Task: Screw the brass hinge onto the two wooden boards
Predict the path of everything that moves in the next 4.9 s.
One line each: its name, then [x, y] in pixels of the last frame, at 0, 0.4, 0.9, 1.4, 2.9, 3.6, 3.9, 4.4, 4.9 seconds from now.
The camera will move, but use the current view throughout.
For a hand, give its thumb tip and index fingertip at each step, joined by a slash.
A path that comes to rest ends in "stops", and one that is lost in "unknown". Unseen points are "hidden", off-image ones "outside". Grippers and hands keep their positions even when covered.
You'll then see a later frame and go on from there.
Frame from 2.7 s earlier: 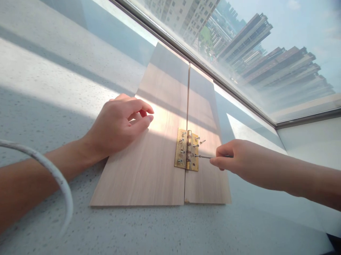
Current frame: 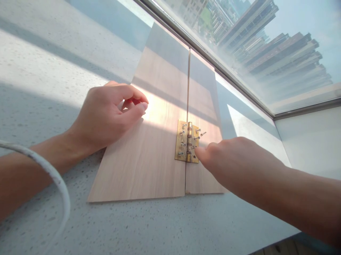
black-handled screwdriver: hidden [228, 157] [219, 138] [224, 169] [216, 163] [217, 163] [216, 162] [215, 163] [213, 164]
silver screw: [203, 134] [203, 134] [204, 134] [202, 162] [198, 157] stops
right hand: [224, 161]/[219, 167] [208, 153]/[220, 156] [203, 134]/[202, 134] [209, 158]/[205, 163] [201, 157]/[205, 165] [201, 156]/[201, 161] [197, 158]/[207, 166] [200, 158]/[203, 163] [200, 157]/[200, 163]

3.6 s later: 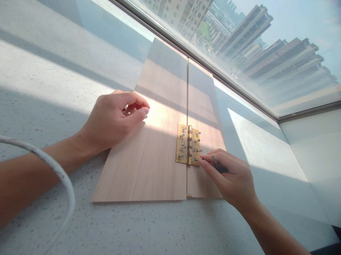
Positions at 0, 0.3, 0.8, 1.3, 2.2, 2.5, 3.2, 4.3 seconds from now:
black-handled screwdriver: [218, 165] [217, 165] [215, 166] [214, 167] [243, 177] [237, 174] [231, 163] [236, 164]
right hand: [202, 158]/[202, 164] [198, 161]/[208, 169] [200, 160]/[204, 166] [200, 160]/[201, 166] [232, 175]/[224, 169] [230, 169]/[219, 170] [242, 173]/[232, 185] [244, 171]/[240, 163]

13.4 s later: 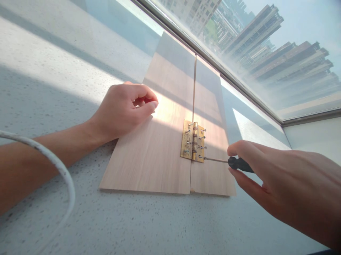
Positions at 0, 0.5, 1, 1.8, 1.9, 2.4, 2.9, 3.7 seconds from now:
black-handled screwdriver: [234, 163] [237, 161] [230, 162] [225, 168] [227, 171] [224, 167] [229, 166] [221, 169]
right hand: [241, 168]/[241, 169] [224, 161]/[244, 172] [247, 166]/[236, 171] [251, 181]/[238, 194] [237, 176]/[243, 192] [251, 175]/[246, 198] [241, 173]/[242, 187] [233, 182]/[229, 190]

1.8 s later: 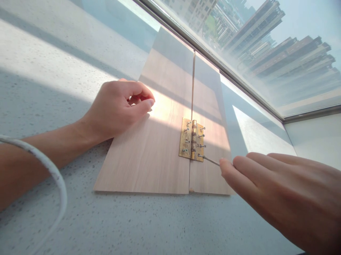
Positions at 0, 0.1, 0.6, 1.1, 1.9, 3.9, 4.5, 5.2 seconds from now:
right hand: [252, 180]/[238, 194] [237, 176]/[243, 191] [252, 175]/[247, 198] [242, 172]/[242, 187] [233, 181]/[229, 190] [234, 180]/[253, 181] unknown

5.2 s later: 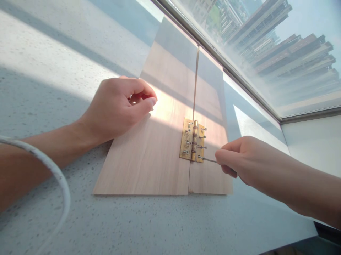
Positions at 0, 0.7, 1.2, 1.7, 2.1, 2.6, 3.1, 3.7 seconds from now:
black-handled screwdriver: [226, 164] [230, 169] [236, 166] [228, 166] [224, 165] [223, 167] [230, 169] [223, 164]
right hand: [214, 161]/[234, 172] [236, 184]/[251, 196] [218, 160]/[239, 178] [241, 181]/[242, 194] [236, 180]/[245, 193] [234, 180]/[230, 190] [227, 176]/[231, 189] [205, 170]/[218, 175]

